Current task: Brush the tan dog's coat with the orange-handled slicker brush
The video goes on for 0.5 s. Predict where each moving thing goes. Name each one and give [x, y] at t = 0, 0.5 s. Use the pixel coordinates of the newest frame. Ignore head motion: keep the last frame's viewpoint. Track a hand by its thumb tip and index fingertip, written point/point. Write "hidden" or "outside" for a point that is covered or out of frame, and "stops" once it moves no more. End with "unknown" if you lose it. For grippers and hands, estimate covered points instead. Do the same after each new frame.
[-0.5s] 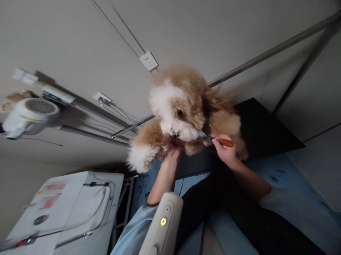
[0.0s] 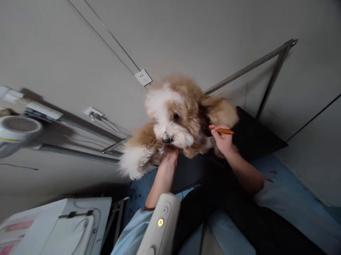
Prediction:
left hand: [159, 133]/[167, 128] [151, 132]/[158, 122]

